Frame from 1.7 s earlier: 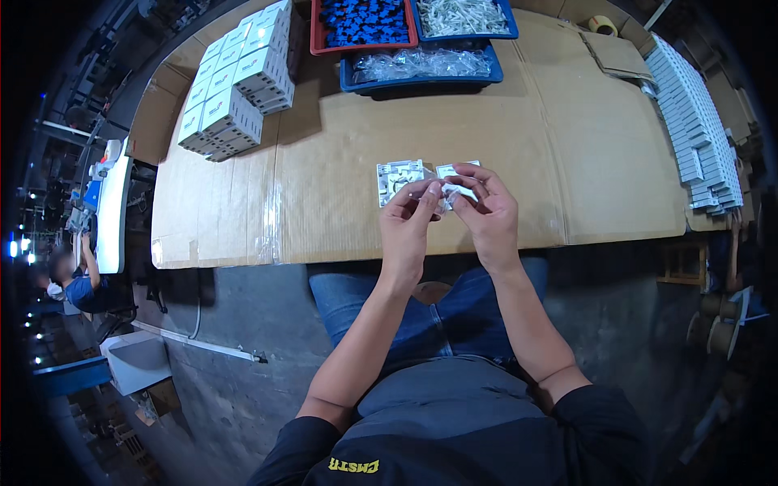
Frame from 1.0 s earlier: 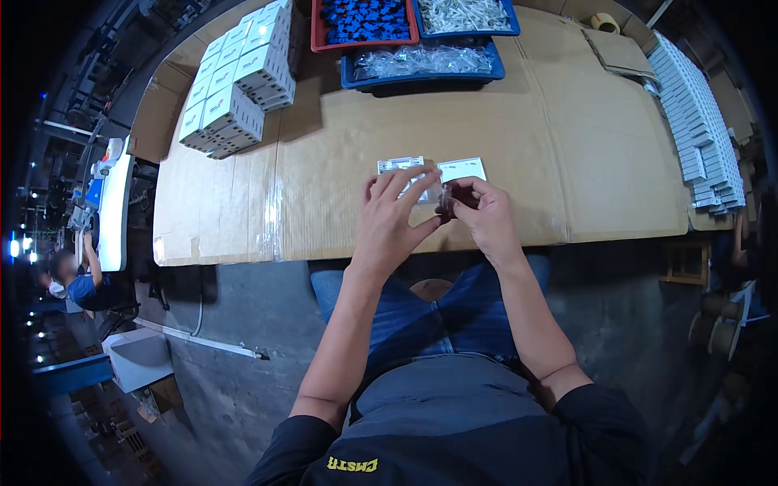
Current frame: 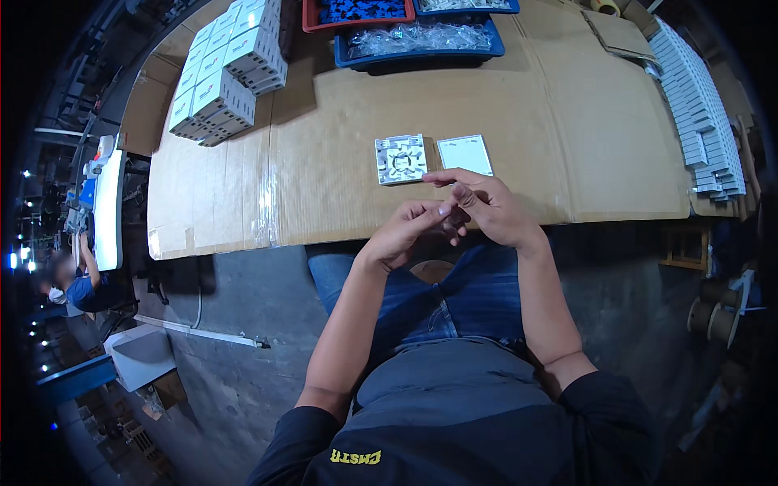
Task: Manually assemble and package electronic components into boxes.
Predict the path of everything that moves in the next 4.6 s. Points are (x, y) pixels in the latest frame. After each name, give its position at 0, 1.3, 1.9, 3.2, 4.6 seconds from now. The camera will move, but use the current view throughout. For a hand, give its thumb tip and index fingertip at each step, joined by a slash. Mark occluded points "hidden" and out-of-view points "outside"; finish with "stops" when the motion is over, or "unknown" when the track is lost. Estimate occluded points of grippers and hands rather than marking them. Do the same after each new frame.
small clear plastic bag: (451, 219) (437, 220) (423, 214) (434, 213) (467, 197)
white plastic wall anchor: hidden hidden hidden outside (484, 166)
left hand: (445, 205)/(461, 219) (427, 192)/(459, 202) (414, 187)/(436, 213) (414, 198)/(452, 214) (454, 172)/(487, 186)
right hand: (452, 188)/(431, 184) (457, 174)/(447, 203) (495, 10)/(493, 7) outside (496, 159)/(488, 152)

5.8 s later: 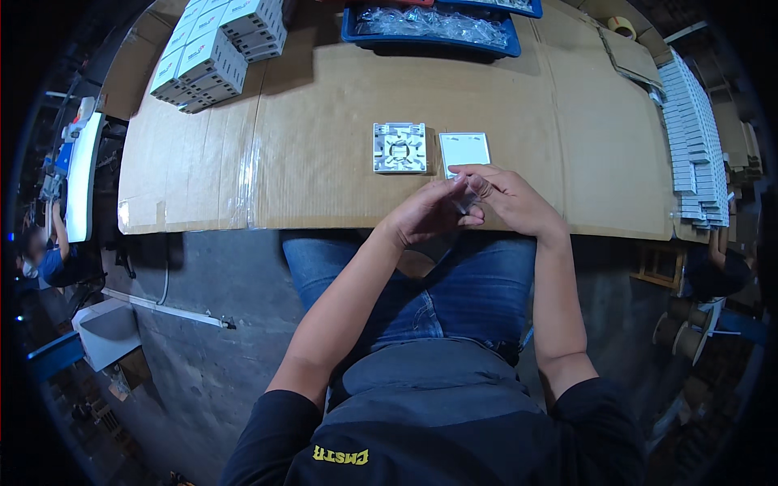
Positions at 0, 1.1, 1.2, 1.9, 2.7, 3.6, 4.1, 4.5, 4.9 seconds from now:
small metal screw: hidden hidden hidden hidden outside (486, 160) hidden hidden hidden
left hand: (457, 174)/(479, 185) (449, 172)/(482, 190) (450, 173)/(482, 191) (461, 178)/(488, 195) (467, 175)/(497, 192) (455, 165)/(486, 183) (461, 171)/(486, 186) (463, 181)/(483, 195) (464, 179)/(484, 193)
right hand: (471, 180)/(454, 173) (490, 72)/(487, 73) (491, 59)/(490, 58) outside outside (496, 159)/(495, 155) (486, 189)/(484, 184) (480, 200)/(468, 201) (473, 186)/(453, 184)

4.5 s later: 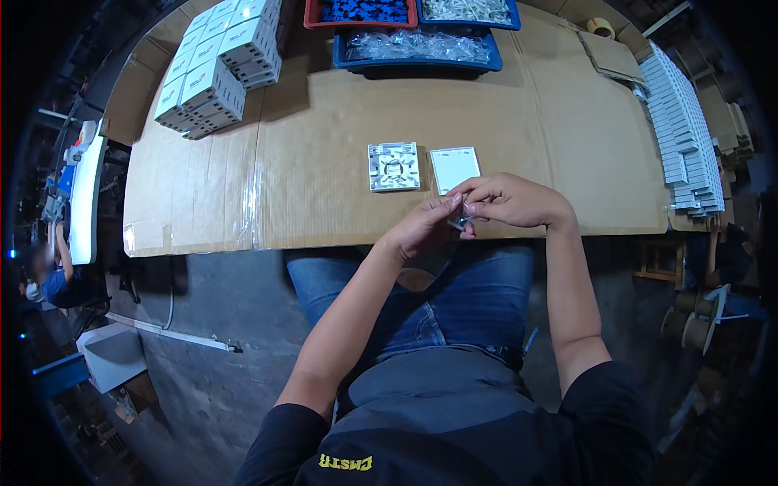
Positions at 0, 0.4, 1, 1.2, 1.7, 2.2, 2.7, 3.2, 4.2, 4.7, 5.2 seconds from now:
white plastic wall anchor: hidden hidden hidden hidden hidden hidden outside (487, 50) (476, 188) (470, 211) hidden
right hand: (472, 211)/(461, 212) (464, 198)/(446, 198) (466, 193)/(453, 205) (478, 160)/(470, 169) (492, 28)/(493, 27) (481, 10)/(482, 6) outside unknown

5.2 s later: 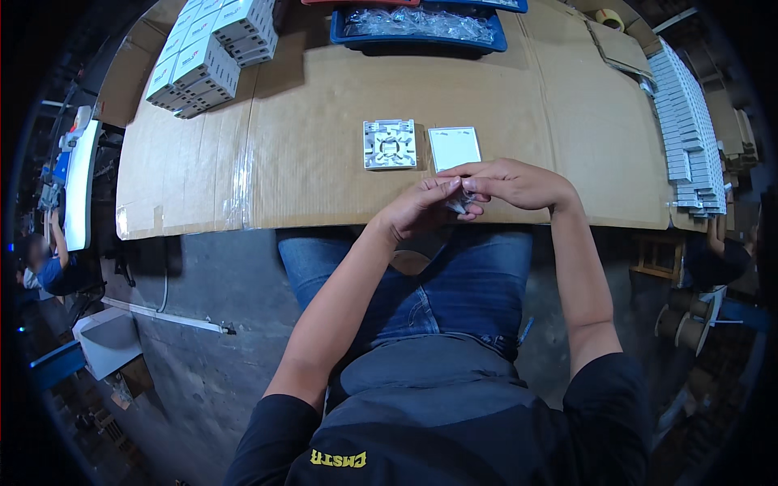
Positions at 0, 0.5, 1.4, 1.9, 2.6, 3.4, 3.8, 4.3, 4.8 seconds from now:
small metal screw: hidden hidden hidden hidden outside (493, 58) (481, 156) hidden hidden
left hand: (455, 177)/(477, 186) (455, 180)/(479, 187) (451, 174)/(477, 187) (453, 182)/(480, 195) (460, 183)/(487, 199) (443, 170)/(471, 187) (449, 166)/(477, 182) (454, 169)/(477, 181) (454, 174)/(474, 190)
right hand: (466, 187)/(445, 184) (464, 184)/(448, 180) (482, 71)/(481, 73) outside outside (579, 57)/(569, 46) (492, 151)/(491, 142) (474, 179)/(470, 171) (463, 179)/(448, 185)

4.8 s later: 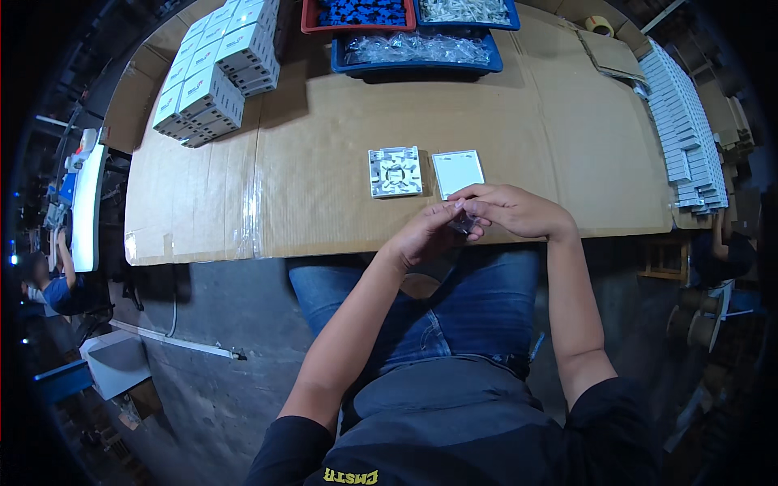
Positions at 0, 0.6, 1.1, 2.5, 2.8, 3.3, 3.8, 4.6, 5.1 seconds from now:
thin clear splice sleeve: hidden hidden hidden hidden hidden hidden outside (487, 200) (465, 198)
right hand: (467, 204)/(453, 210) (462, 202)/(452, 210) (463, 200)/(446, 205) (481, 24)/(478, 23) outside outside outside (508, 204)/(508, 195) (480, 199)/(478, 190)

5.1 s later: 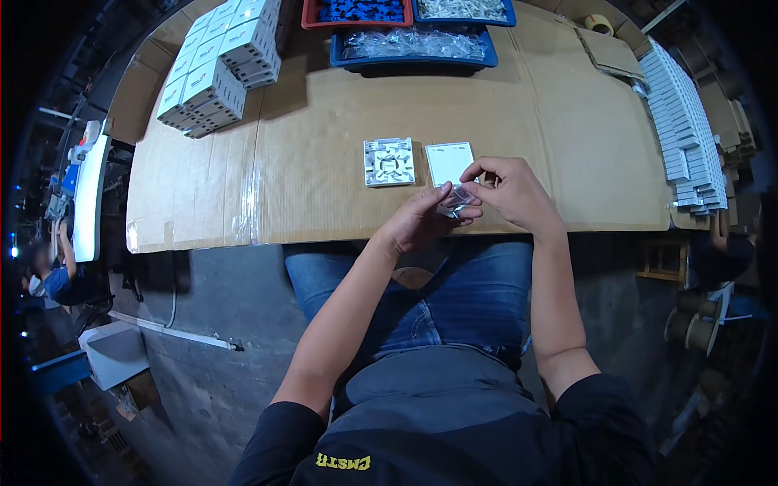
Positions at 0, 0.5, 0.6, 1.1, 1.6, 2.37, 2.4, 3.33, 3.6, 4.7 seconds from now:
small clear plastic bag: (453, 202) (457, 206) (457, 205) (456, 210) (455, 192) (433, 185) (433, 185) (428, 188) (426, 188) (430, 194)
left hand: (445, 181)/(471, 193) (449, 186)/(473, 193) (450, 186)/(473, 194) (450, 183)/(472, 194) (452, 196)/(457, 198) (422, 174)/(424, 170) (421, 175)/(423, 170) (417, 179)/(418, 172) (416, 176)/(418, 173) (425, 183)/(424, 179)
right hand: (472, 188)/(470, 180) (468, 195)/(468, 189) (471, 197)/(471, 191) (469, 204)/(464, 204) (461, 182)/(463, 156) (451, 173)/(446, 168) (450, 173)/(445, 169) (441, 177)/(437, 172) (441, 176)/(438, 172) (437, 183)/(432, 179)

